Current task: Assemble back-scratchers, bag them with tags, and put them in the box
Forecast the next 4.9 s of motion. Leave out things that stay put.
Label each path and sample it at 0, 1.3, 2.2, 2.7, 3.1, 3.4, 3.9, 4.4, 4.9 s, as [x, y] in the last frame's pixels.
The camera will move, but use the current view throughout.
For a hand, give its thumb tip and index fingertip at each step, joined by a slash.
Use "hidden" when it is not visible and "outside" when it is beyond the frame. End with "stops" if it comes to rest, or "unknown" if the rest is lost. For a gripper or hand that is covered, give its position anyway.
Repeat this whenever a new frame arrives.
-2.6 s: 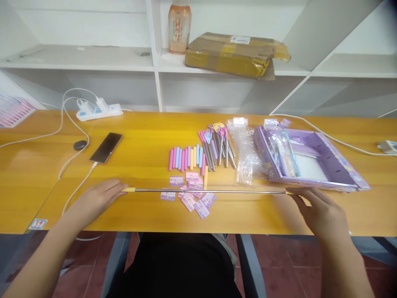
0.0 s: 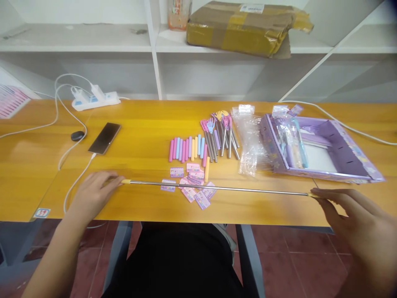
yellow telescopic back-scratcher: [217, 188] [189, 187] [182, 189] [203, 175] [208, 180] [211, 181] [212, 169] [189, 155] [185, 157]
left hand: [119, 182]/[124, 179] [173, 188]/[181, 183] [166, 191]/[170, 188] [122, 181]/[131, 175] [112, 182]/[122, 176] [121, 182]/[122, 177] [134, 174]/[140, 170] [178, 159]/[180, 157] [173, 162]/[175, 159]
right hand: [316, 193]/[315, 192] [204, 188]/[199, 187] [200, 188]/[197, 191] [280, 175]/[276, 179] [299, 180]/[299, 183] [303, 183]/[303, 183] [289, 165]/[288, 167] [207, 148]/[205, 153] [226, 141]/[227, 140]

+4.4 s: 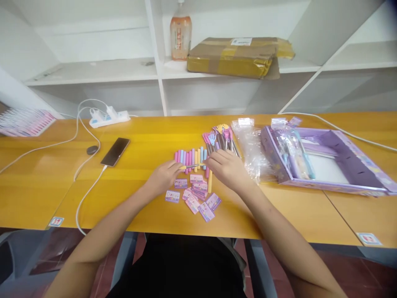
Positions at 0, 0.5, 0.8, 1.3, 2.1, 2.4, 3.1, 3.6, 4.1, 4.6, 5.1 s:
yellow telescopic back-scratcher: [194, 166] [190, 169] [190, 168] [191, 169] [197, 170] [197, 171] [224, 159] [204, 171] [202, 172] [187, 165] [180, 166]
clear plastic bag: hidden hidden [252, 156] [253, 159] [188, 151] [175, 165] [150, 153] [141, 153] [154, 159] [165, 158] [168, 160]
left hand: [183, 170]/[185, 168] [178, 174]/[181, 171] [178, 172]/[180, 170] [179, 173]/[182, 172] [190, 186]/[191, 181] [190, 185]/[191, 188] [169, 162]/[171, 166] [161, 157]/[162, 161] [177, 170]/[176, 167] [167, 159]/[165, 161] [159, 152]/[159, 157]
right hand: [210, 161]/[209, 165] [229, 153]/[230, 152] [251, 157]/[268, 155] [249, 155]/[260, 154] [205, 170]/[203, 171] [196, 177]/[195, 179] [220, 161]/[221, 162] [204, 174]/[205, 173] [202, 175]/[203, 174] [204, 172]/[203, 168] [203, 187]/[207, 181]

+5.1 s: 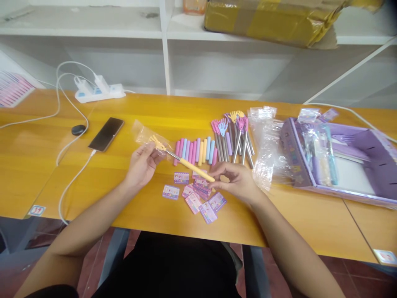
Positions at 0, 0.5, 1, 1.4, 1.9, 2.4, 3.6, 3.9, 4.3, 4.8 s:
yellow telescopic back-scratcher: [181, 161] [178, 164] [175, 162] [178, 163] [178, 160] [175, 155] [178, 162] [180, 162] [187, 170] [181, 224]
clear plastic bag: [166, 151] [167, 154] [164, 150] [173, 160] [177, 162] [172, 151] [172, 149] [174, 149] [186, 161] [182, 229]
left hand: [154, 141]/[155, 147] [178, 163]/[179, 165] [184, 172]/[186, 172] [194, 187]/[192, 192] [183, 169]/[187, 175] [191, 184]/[192, 183] [193, 195]/[197, 180] [193, 193]/[191, 187] [190, 191]/[192, 183] [187, 172]/[185, 174]
right hand: [207, 188]/[213, 180] [199, 199]/[204, 180] [192, 199]/[193, 178] [191, 193]/[194, 184] [193, 211]/[189, 183] [193, 194]/[192, 192] [192, 187]/[196, 189] [194, 187]/[197, 190] [196, 193]/[199, 194] [198, 193]/[202, 198]

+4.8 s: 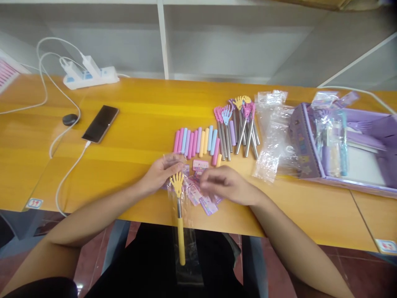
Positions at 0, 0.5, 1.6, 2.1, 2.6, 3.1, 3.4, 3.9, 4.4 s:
pink paper tag: [200, 165] [201, 165] [202, 168] [203, 166] [198, 166] [199, 166] [196, 169] stops
left hand: [186, 164]/[184, 165] [189, 176]/[186, 171] [182, 163]/[180, 160] [184, 165]/[182, 162] [193, 179]/[190, 168] [193, 179]/[194, 167] [193, 182]/[196, 168] [192, 183]/[195, 165] [188, 181]/[198, 168]
right hand: [198, 186]/[202, 190] [199, 169]/[200, 161] [204, 164]/[204, 162] [211, 166]/[212, 156] [206, 167]/[210, 162] [208, 165]/[207, 163] [206, 168]/[202, 166] [204, 173]/[195, 169] [209, 171]/[197, 166]

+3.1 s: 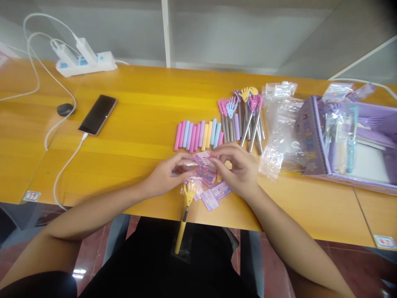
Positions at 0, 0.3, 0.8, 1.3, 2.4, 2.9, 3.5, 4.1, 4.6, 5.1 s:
yellow telescopic back-scratcher: [185, 216] [185, 217] [185, 217] [186, 217] [185, 218] [186, 217] [185, 217] [184, 212] [195, 174] [213, 162]
clear plastic bag: [186, 211] [187, 212] [186, 212] [187, 212] [186, 213] [187, 213] [186, 213] [186, 207] [188, 166] [203, 156]
pink paper tag: [202, 161] [198, 164] [196, 168] [199, 165] [195, 171] [193, 169] [193, 170] [190, 167] [155, 132] [172, 129]
left hand: [195, 174]/[196, 161] [195, 177]/[198, 162] [193, 177]/[197, 160] [189, 176]/[200, 162] [191, 177]/[194, 167] [194, 175]/[194, 166] [193, 175]/[193, 167] [195, 188]/[196, 164] [174, 143]/[165, 136] [177, 149]/[170, 137]
right hand: [211, 159]/[211, 157] [208, 162]/[205, 161] [207, 168]/[198, 164] [213, 166]/[199, 160] [207, 172]/[195, 168] [196, 172]/[194, 160] [193, 175]/[188, 162] [199, 173]/[194, 151] [195, 180]/[193, 167] [212, 171]/[206, 149]

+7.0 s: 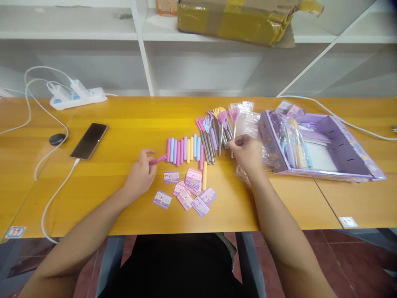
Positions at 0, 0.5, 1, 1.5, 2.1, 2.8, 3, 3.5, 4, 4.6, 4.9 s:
pink handle grip: [158, 160] [174, 169] [176, 173] [178, 175] [181, 182] [178, 174] [178, 175] [178, 177] stops
pink-claw metal back-scratcher shaft: [234, 134] [240, 152] [225, 164] [227, 165] [224, 177] [215, 167] [214, 168] [212, 172] stops
left hand: [153, 166]/[155, 156] [169, 176]/[178, 167] [172, 177]/[179, 171] [172, 180]/[179, 173] [176, 185]/[184, 179] [174, 180]/[180, 173] [174, 180]/[181, 174] [175, 183]/[182, 174] [176, 184]/[182, 176] stops
right hand: [231, 141]/[233, 143] [227, 140]/[225, 148] [212, 159]/[211, 166] [211, 162]/[211, 169] [200, 174]/[205, 181] [220, 152]/[208, 164] [219, 153]/[207, 168] [218, 159]/[205, 177] [215, 162]/[202, 179] [215, 165]/[204, 181] [215, 166]/[201, 182]

